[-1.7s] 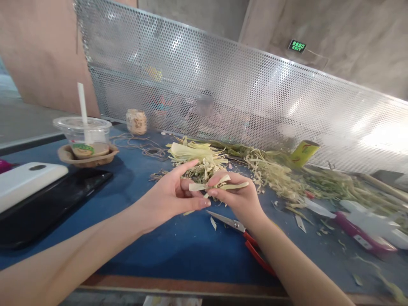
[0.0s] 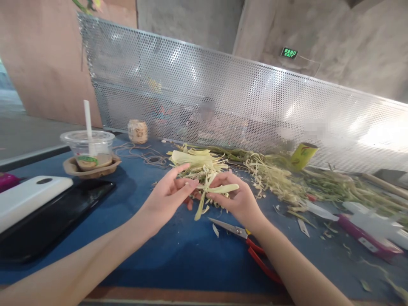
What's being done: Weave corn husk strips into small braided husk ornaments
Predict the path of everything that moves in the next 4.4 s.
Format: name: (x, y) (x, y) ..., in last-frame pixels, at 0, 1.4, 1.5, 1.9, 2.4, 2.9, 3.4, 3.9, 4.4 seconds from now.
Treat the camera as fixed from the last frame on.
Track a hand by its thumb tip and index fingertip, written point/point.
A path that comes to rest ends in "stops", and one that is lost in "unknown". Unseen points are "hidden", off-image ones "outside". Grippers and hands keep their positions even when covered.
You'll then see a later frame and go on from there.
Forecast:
braided husk ornament with three leaf ends: (206, 190) (212, 193) (213, 189) (216, 194) (215, 195) (212, 195) (203, 188) (208, 196) (205, 194)
left hand: (200, 178)/(190, 164) (211, 198)/(198, 169) (207, 190)/(195, 163) (206, 191)/(196, 160) (205, 191)/(183, 157) (208, 192)/(184, 158) (197, 182)/(182, 161) (202, 189)/(188, 168) (200, 185)/(198, 173)
right hand: (207, 195)/(211, 187) (214, 193)/(212, 170) (221, 186)/(210, 171) (215, 190)/(203, 176) (212, 185)/(203, 173) (206, 188)/(203, 176) (211, 188)/(204, 182) (208, 198)/(201, 189) (207, 197)/(204, 193)

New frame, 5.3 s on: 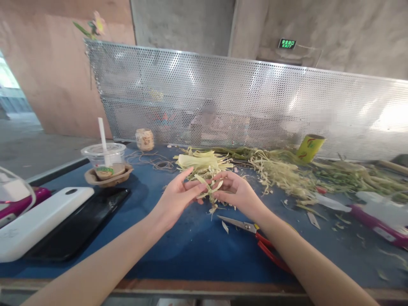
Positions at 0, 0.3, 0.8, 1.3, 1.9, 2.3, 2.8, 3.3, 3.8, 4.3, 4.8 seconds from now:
braided husk ornament with three leaf ends: (210, 191) (211, 193) (210, 188) (210, 186) (220, 189) (196, 229) stops
left hand: (208, 184)/(192, 167) (211, 191)/(195, 168) (213, 190)/(196, 166) (210, 187)/(192, 167) (200, 169)/(189, 147) (192, 175)/(193, 157) (185, 171)/(183, 152) (186, 173)/(186, 153) (173, 171)/(175, 157) (173, 172)/(175, 161) (178, 170)/(165, 150)
right hand: (210, 195)/(213, 182) (211, 190)/(214, 186) (208, 199)/(207, 195) (207, 196)/(207, 194) (218, 197)/(216, 198) (233, 170)/(229, 174) (246, 157)/(241, 161) (310, 136)/(304, 138) (213, 162)/(212, 159) (213, 153)/(215, 150) (211, 151)/(212, 153)

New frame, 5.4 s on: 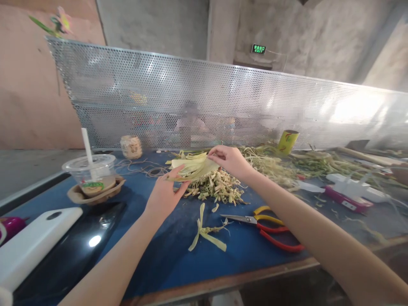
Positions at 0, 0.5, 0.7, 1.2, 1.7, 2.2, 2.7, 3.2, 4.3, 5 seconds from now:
long tapered corn husk leaf: (194, 168) (191, 196) (196, 196) (204, 201) (218, 217) (219, 213) (223, 213) (221, 213) (223, 226) (222, 224)
left hand: (188, 181)/(184, 168) (200, 189)/(196, 172) (201, 188)/(197, 173) (208, 192)/(207, 177) (216, 208)/(212, 182) (217, 204)/(210, 182) (216, 202)/(214, 188) (210, 195)/(211, 184) (211, 200)/(211, 177) (210, 197)/(198, 164)
right hand: (210, 157)/(209, 159) (200, 178)/(199, 172) (204, 183)/(207, 183) (212, 188)/(214, 189) (211, 193)/(213, 199) (216, 204)/(213, 200) (217, 194)/(218, 201) (216, 191)/(218, 199) (222, 201)/(219, 205) (218, 196)/(219, 201)

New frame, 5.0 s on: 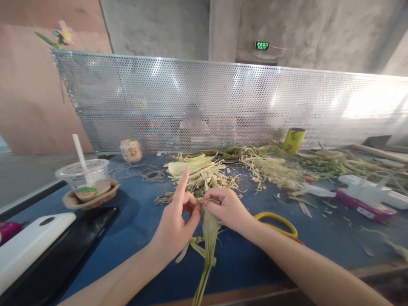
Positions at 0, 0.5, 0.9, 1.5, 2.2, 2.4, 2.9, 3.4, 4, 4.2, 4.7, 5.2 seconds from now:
long tapered corn husk leaf: (210, 235) (219, 210) (214, 235) (216, 236) (210, 237) (207, 237) (209, 221) (212, 223) (244, 167) (261, 160) (319, 158) (303, 147)
narrow corn husk scrap: hidden hidden hidden hidden hidden hidden hidden (190, 203) (169, 193) (167, 183) (220, 166) hidden
left hand: (197, 205)/(184, 169) (192, 199)/(183, 172) (204, 207)/(191, 176) (200, 205)/(185, 172) (201, 203)/(185, 173) (202, 201)/(182, 171) (195, 196)/(184, 173) (206, 204)/(191, 176) (188, 189)/(164, 158) (187, 181)/(164, 153) (234, 175)/(227, 158) (259, 150)/(254, 147)
right hand: (206, 204)/(207, 209) (221, 178)/(221, 184) (205, 201)/(209, 208) (203, 204)/(208, 212) (208, 206)/(215, 213) (207, 205)/(215, 215) (214, 186)/(216, 194) (215, 187)/(216, 195) (254, 151)/(250, 159) (276, 143)/(272, 151) (342, 151)/(335, 156) (318, 146)/(317, 141)

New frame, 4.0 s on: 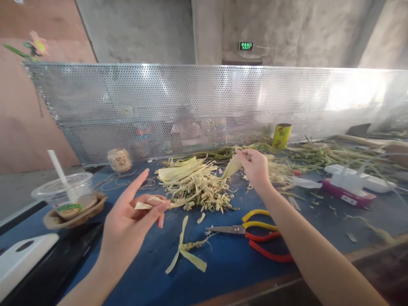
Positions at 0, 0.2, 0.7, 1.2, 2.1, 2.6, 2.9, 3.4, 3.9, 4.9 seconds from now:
long tapered corn husk leaf: (229, 169) (245, 161) (300, 153) (285, 144) (197, 231) (198, 235) (197, 244) (198, 243) (197, 243) (191, 242)
narrow corn husk scrap: (150, 205) (147, 195) (204, 171) hidden hidden hidden hidden hidden hidden hidden
left hand: (169, 199)/(145, 169) (167, 190)/(143, 164) (218, 178)/(212, 161) (245, 149)/(241, 147) (193, 210)/(191, 189) (190, 214)/(189, 193) (190, 218)/(186, 189) (188, 218)/(187, 191) (184, 216)/(182, 182) (182, 219)/(177, 186)
right hand: (237, 152)/(235, 160) (257, 143)/(255, 151) (320, 145)/(314, 150) (298, 142)/(297, 137) (195, 202)/(187, 203) (190, 213)/(180, 219) (186, 220)/(181, 218) (192, 219)/(191, 220) (195, 217)/(197, 221) (184, 213)/(191, 223)

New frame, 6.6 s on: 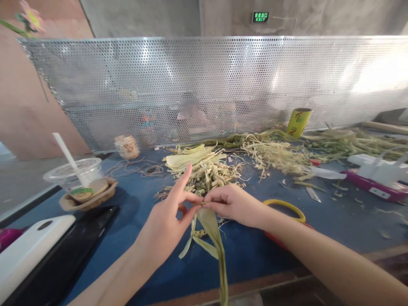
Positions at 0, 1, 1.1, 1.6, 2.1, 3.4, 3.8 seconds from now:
long tapered corn husk leaf: (214, 231) (215, 230) (216, 228) (211, 233) (211, 232) (212, 232) (201, 234)
left hand: (196, 206)/(187, 164) (202, 203)/(182, 170) (202, 202)/(182, 169) (203, 202)/(179, 168) (203, 205)/(182, 167) (201, 207)/(185, 172) (201, 205)/(185, 170)
right hand: (205, 205)/(208, 214) (204, 201)/(208, 212) (204, 201)/(208, 210) (203, 204)/(209, 215) (202, 203)/(207, 210) (205, 209)/(208, 209) (201, 216)/(204, 215)

